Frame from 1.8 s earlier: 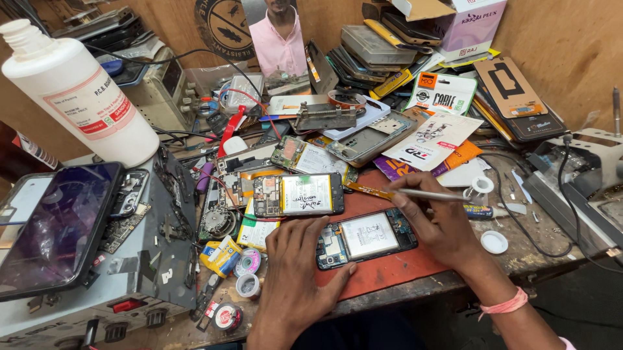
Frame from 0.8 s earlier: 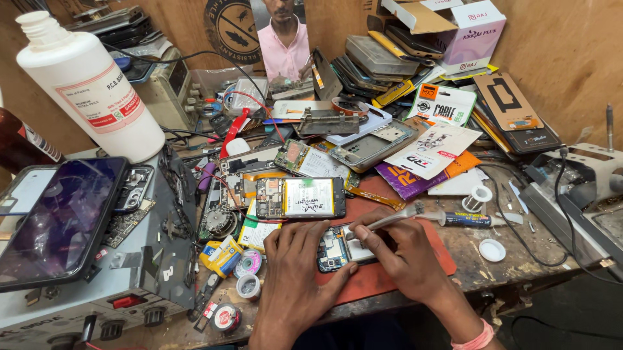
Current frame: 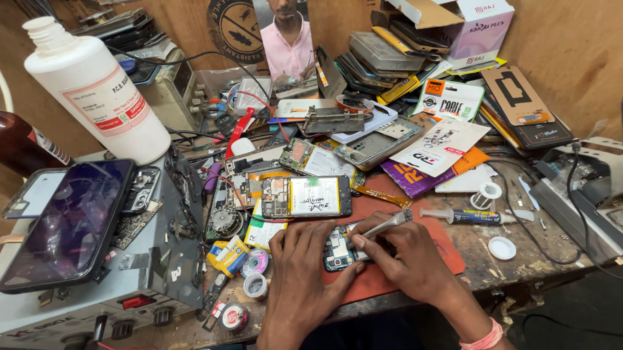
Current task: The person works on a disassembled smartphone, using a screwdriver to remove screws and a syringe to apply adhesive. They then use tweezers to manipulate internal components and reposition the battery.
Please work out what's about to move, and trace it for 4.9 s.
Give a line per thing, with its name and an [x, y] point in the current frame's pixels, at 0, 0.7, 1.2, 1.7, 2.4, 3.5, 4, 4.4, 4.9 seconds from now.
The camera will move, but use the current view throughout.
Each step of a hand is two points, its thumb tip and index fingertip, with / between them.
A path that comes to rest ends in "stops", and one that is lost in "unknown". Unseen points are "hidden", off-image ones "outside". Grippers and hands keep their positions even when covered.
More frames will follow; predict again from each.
slim silver metal hand tool: [384, 227] [380, 222] [381, 226] [381, 228] [382, 228] [363, 216] [334, 213] stops
left hand: [359, 268]/[331, 222] [359, 269]/[331, 224] [348, 273]/[334, 225] [345, 273]/[332, 224] [345, 274]/[332, 226] [342, 275]/[304, 207] [340, 272]/[299, 204] [341, 272]/[305, 205] [341, 272]/[305, 206]
right hand: [359, 241]/[357, 236] [359, 239]/[356, 235] [358, 244]/[359, 242] [358, 242]/[358, 242] [360, 248]/[360, 252] [341, 236]/[341, 230] [316, 233]/[320, 225] [319, 233]/[318, 223] [321, 234]/[318, 221]

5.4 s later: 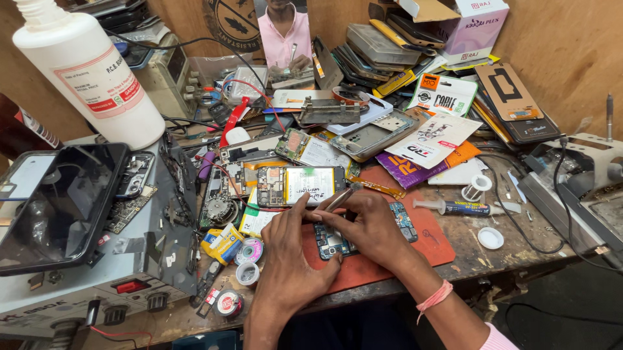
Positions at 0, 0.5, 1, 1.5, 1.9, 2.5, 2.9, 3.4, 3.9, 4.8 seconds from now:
slim silver metal hand tool: [335, 201] [336, 202] [335, 199] [369, 174] [407, 199] stops
syringe with blue label: [465, 208] [465, 208] [465, 208] [465, 208] [465, 208] [462, 204] [484, 170] [464, 188] [464, 192] [449, 198]
left hand: [337, 257]/[304, 193] [337, 257]/[304, 194] [336, 256]/[305, 195] [337, 256]/[306, 196] [339, 257]/[308, 195] [338, 257]/[308, 197] [337, 256]/[309, 198] [348, 258]/[341, 218] [384, 254]/[377, 210] [395, 258]/[383, 215]
right hand: [319, 218]/[315, 208] [317, 217]/[316, 207] [316, 219]/[320, 211] [382, 203]/[397, 200] [494, 183]/[510, 180] [458, 213]/[458, 189] [473, 177]/[518, 119] [477, 184]/[515, 151] [479, 184]/[513, 150] [462, 192]/[495, 159]

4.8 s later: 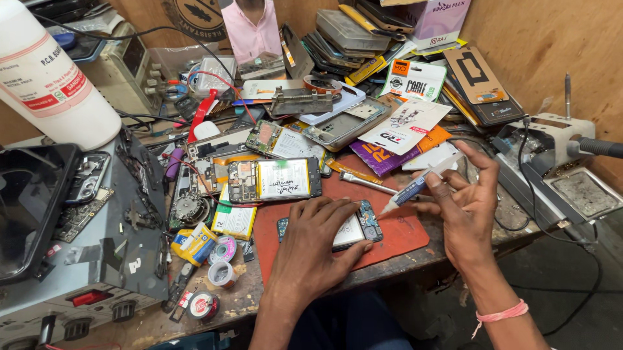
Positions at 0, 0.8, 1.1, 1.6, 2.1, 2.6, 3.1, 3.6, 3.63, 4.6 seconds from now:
syringe with blue label: [417, 185] [416, 187] [419, 186] [421, 188] [452, 178] [466, 183] [458, 186] stops
blue-grey soldering iron: [601, 148] [601, 148] [601, 148] [601, 148] [601, 148] [601, 148] [601, 148] outside outside [476, 227]
left hand: [368, 248]/[355, 205] [369, 248]/[352, 205] [369, 248]/[353, 205] [369, 248]/[352, 206] [368, 248]/[362, 215] [370, 250]/[359, 213] [370, 249]/[357, 213] [370, 251]/[356, 213] [369, 251]/[355, 213] [372, 247]/[344, 198]
right hand: [430, 178]/[460, 144] [430, 179]/[463, 147] [431, 180]/[463, 147] [434, 180]/[467, 148] [464, 163]/[503, 138] [469, 162]/[510, 155] [527, 173]/[544, 195] outside/[615, 184] outside/[612, 189] [405, 219]/[410, 218]

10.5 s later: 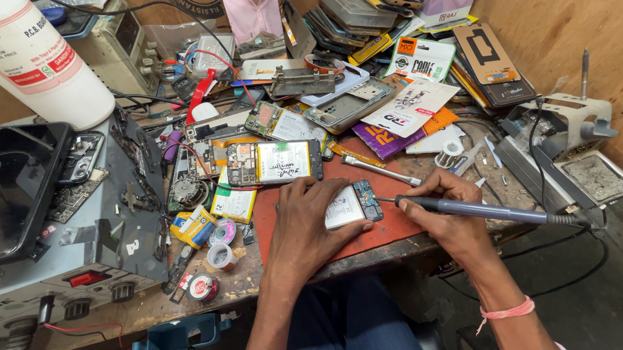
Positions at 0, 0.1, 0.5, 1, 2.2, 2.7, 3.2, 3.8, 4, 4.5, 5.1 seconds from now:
blue-grey soldering iron: [475, 210] [475, 210] [476, 212] [480, 210] [464, 250] [456, 254] [457, 253] [459, 252] [455, 251] [460, 247] [464, 242]
right hand: [402, 202]/[411, 200] [403, 204]/[412, 201] [403, 204]/[413, 202] [407, 201]/[418, 202] [397, 221]/[412, 215] [394, 220]/[411, 217] [395, 221]/[412, 218] [396, 221]/[412, 218] [393, 220]/[410, 216] [397, 218]/[411, 214] [397, 216]/[413, 215]

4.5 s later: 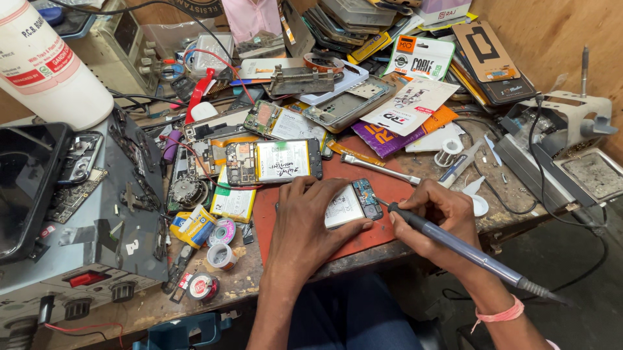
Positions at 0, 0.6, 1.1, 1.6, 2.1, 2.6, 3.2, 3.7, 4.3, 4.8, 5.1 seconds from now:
slim silver metal hand tool: [381, 170] [381, 170] [381, 170] [381, 170] [381, 170] [381, 170] [381, 170] [381, 170] [424, 153] [411, 158] [402, 164]
blue-grey soldering iron: [459, 246] [464, 241] [467, 237] [470, 237] [526, 220] outside [614, 124] stops
left hand: [372, 229]/[346, 184] [372, 229]/[345, 184] [373, 230]/[346, 185] [372, 230]/[346, 185] [371, 229]/[346, 186] [372, 229]/[346, 184] [371, 228]/[347, 184] [370, 226]/[346, 184] [368, 230]/[346, 187] [368, 230]/[360, 200] [368, 230]/[360, 200]
right hand: [396, 217]/[410, 213] [397, 215]/[412, 214] [397, 212]/[411, 212] [400, 212]/[414, 212] [454, 179]/[464, 167] [605, 103]/[610, 109] [601, 109]/[598, 128] [445, 194]/[455, 179] [404, 178]/[401, 182] [380, 182]/[380, 182] [375, 185]/[376, 187]

